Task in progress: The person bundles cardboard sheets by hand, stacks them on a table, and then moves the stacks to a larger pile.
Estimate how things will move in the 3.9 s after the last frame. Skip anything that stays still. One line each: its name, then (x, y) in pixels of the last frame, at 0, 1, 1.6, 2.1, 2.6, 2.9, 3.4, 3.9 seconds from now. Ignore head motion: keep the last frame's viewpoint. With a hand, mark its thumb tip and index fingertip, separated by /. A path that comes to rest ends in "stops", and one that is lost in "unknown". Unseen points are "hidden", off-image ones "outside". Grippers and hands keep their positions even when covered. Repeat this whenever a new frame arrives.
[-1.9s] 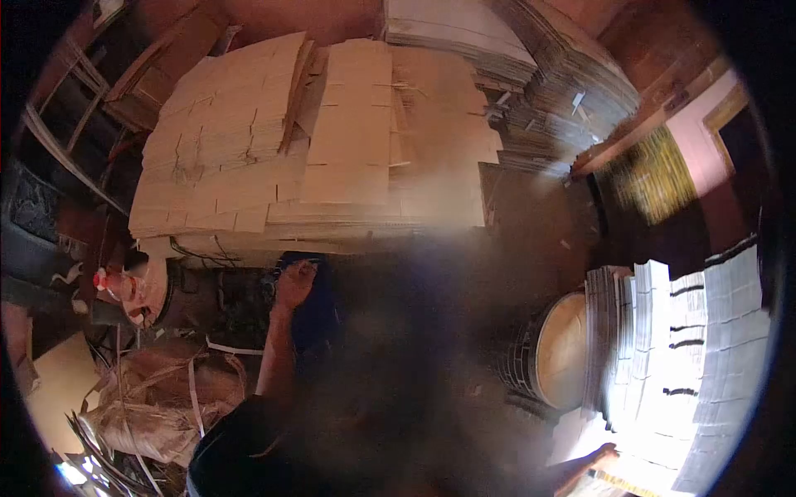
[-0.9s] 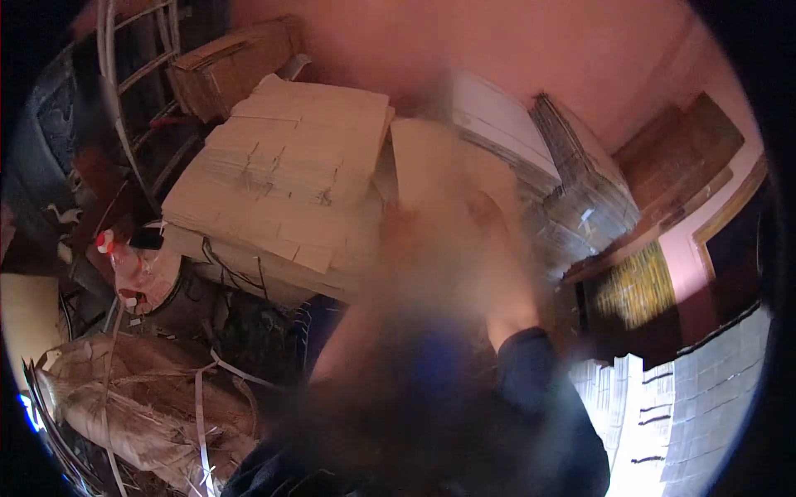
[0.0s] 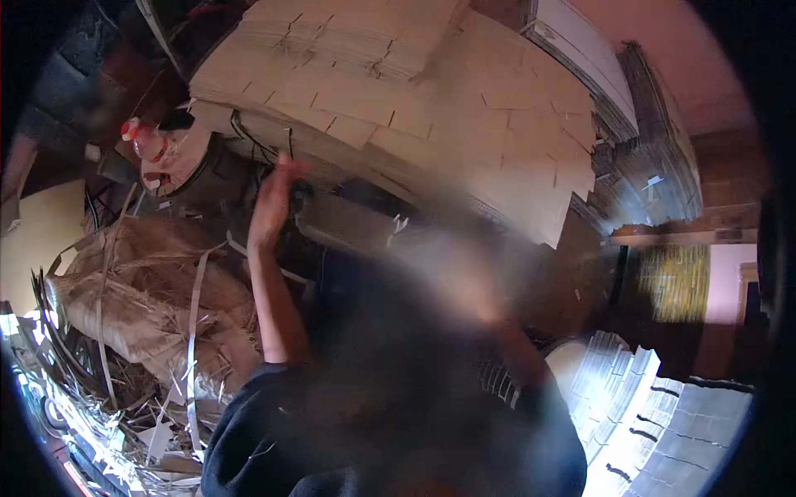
bundle of narrow cardboard blanks: (392, 242) (444, 244) (449, 243) (445, 244) (451, 238) (444, 236) (438, 230) (437, 227)
left hand: (282, 158)/(304, 164) (363, 177)/(362, 177) (365, 181)/(362, 184) (362, 180)/(360, 182) (369, 179)/(366, 183) stops
right hand: (442, 276)/(454, 238) (505, 275)/(531, 250) (522, 262)/(520, 257) (423, 252)/(404, 233) (507, 272)/(513, 266) (512, 267)/(511, 267) (441, 235)/(452, 220) (454, 219)/(458, 226)

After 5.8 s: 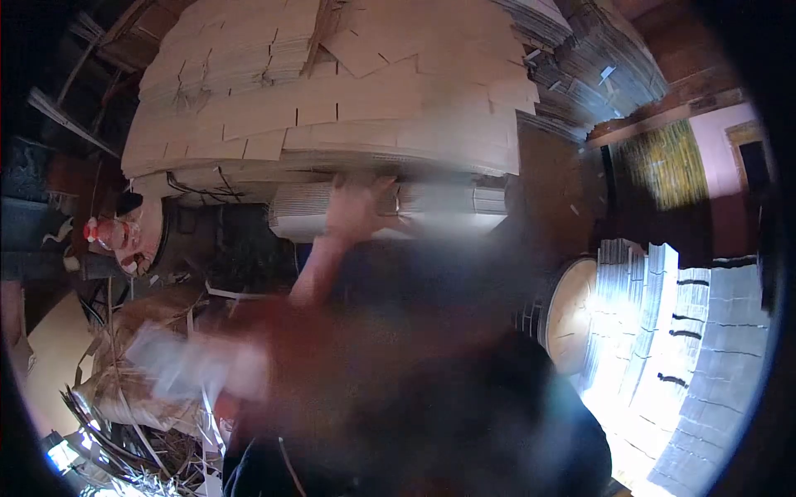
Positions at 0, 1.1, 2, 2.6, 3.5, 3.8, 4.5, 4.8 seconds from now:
left hand: (400, 222)/(383, 177) (383, 192)/(380, 190) (304, 189)/(293, 186) (304, 193)/(294, 189) (302, 193)/(293, 181) (298, 191)/(292, 176) (282, 182)/(275, 164) (250, 173)/(268, 158)
right hand: (276, 269)/(248, 278) (414, 230)/(427, 187) (421, 188)/(416, 189) (396, 176)/(401, 184) (506, 185)/(492, 180) (518, 187)/(491, 177) (492, 186)/(477, 181) (496, 180)/(479, 172)

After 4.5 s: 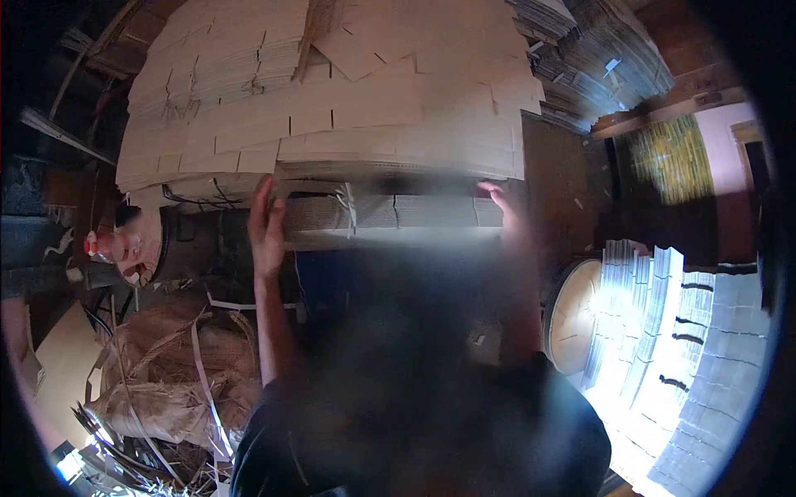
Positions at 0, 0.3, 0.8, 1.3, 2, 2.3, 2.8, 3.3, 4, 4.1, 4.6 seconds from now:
bundle of narrow cardboard blanks: (393, 215) (390, 215) (397, 218) (395, 218) (400, 215) (407, 223) (440, 110) (607, 217) (700, 341) (665, 323) (655, 325)
left hand: (277, 198)/(269, 177) (244, 189)/(262, 171) (308, 195)/(306, 199) (307, 197)/(301, 204) (304, 194)/(302, 203) (305, 198)/(300, 207) (364, 283)/(356, 193) (512, 230)/(510, 163) (432, 38)/(410, 7) (385, 36)/(350, 13) (395, 45)/(368, 47)
right hand: (495, 192)/(480, 186) (500, 187)/(482, 178) (491, 185)/(496, 185) (348, 231)/(345, 206) (216, 312)/(225, 284) (328, 256)/(333, 203) (518, 241)/(505, 152) (586, 295)/(663, 277) (694, 357)/(716, 347) (669, 353)/(688, 351) (639, 290)/(644, 298)

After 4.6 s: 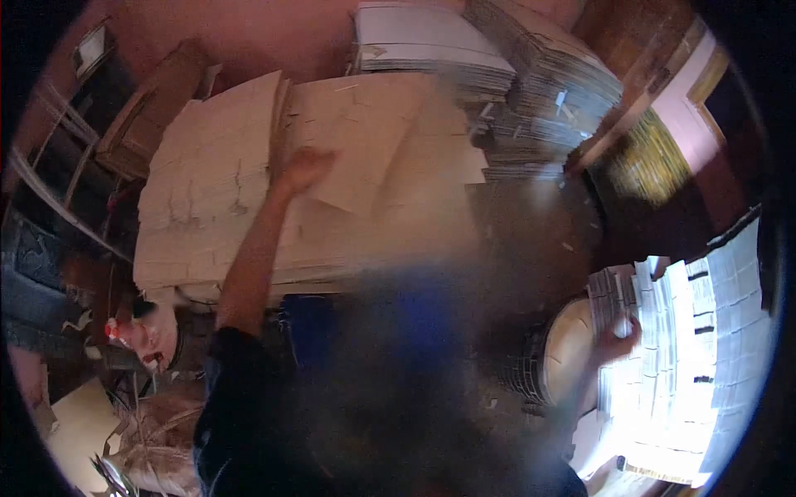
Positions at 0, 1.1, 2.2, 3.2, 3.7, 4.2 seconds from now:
loose bunch of cardboard blanks: (367, 149) (390, 136) (412, 175) (488, 200) (420, 240) (424, 265)
left hand: (340, 159)/(322, 163) (342, 211)/(330, 190) (314, 302)/(319, 264) (516, 146)/(505, 151) (365, 107)/(350, 98) (386, 96)/(367, 77)
right hand: (620, 312)/(630, 317) (406, 115)/(413, 115) (426, 139)/(423, 138) (507, 233)/(512, 222) (438, 271)/(433, 266) (407, 280)/(404, 286)

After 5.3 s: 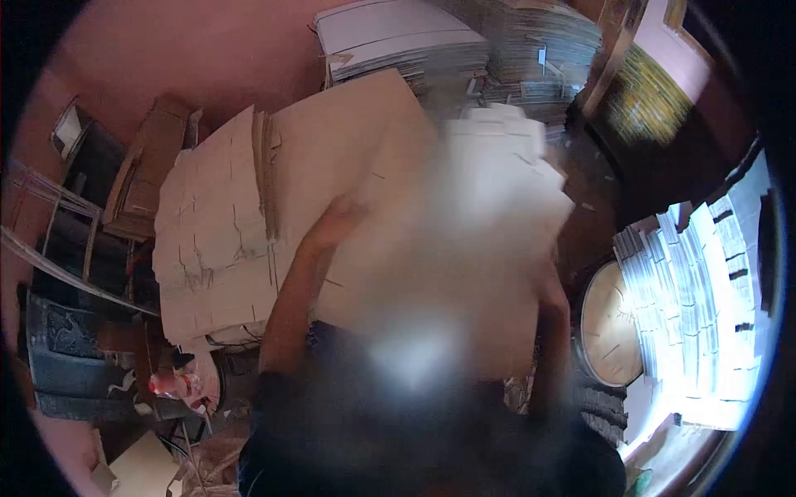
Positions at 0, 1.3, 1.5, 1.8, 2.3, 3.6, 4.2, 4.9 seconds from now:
loose bunch of cardboard blanks: (479, 248) (401, 234) (380, 235) (368, 123) (329, 106) (343, 202) (371, 230) (368, 217)
left hand: (369, 205)/(367, 201) (340, 289)/(354, 276) (319, 291)/(348, 280) (263, 230)/(262, 202) (245, 195)/(272, 171) (343, 228)/(337, 221) (341, 225)/(312, 194) (352, 220)/(319, 197)
right hand: (516, 265)/(521, 236) (456, 273)/(446, 261) (430, 276)/(434, 254) (416, 156)/(434, 121) (384, 194)/(398, 158) (379, 180)/(350, 139) (434, 197)/(433, 139) (459, 167)/(476, 165)

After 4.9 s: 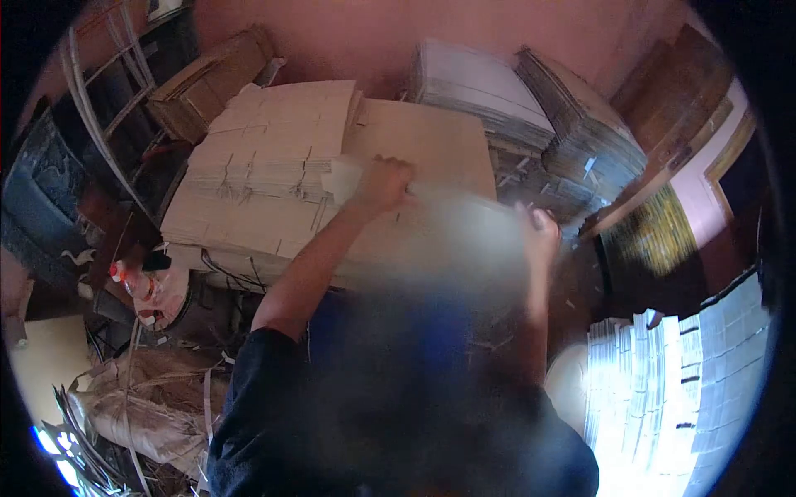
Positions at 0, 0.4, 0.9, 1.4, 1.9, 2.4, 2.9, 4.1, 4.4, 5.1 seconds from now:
loose bunch of cardboard blanks: (442, 211) (423, 228) (481, 163) (464, 191) stops
stack of wide die-cut cardboard sheets: (276, 143) (276, 143) (276, 143) (276, 143) (275, 138) (283, 137) (332, 171) (362, 154) (366, 141) (333, 151)
strip of stacked cardboard blanks: hidden hidden hidden hidden hidden hidden hidden hidden (367, 222) (337, 269)
left hand: (424, 209)/(404, 178) (419, 223)/(398, 193) (282, 182)/(287, 183) (256, 171)/(279, 175) (261, 179)/(281, 185) (339, 226)/(317, 203) (419, 212)/(410, 215) (446, 176)/(424, 172) (452, 164)/(427, 165) (337, 183)/(319, 151)
right hand: (521, 208)/(529, 214) (490, 235)/(506, 215) (502, 179)/(494, 177) (381, 152)/(380, 154) (311, 149)/(319, 154) (325, 141)/(328, 149) (394, 211)/(392, 209) (399, 215)/(387, 218) (399, 238)/(411, 227) (400, 301)/(410, 279)

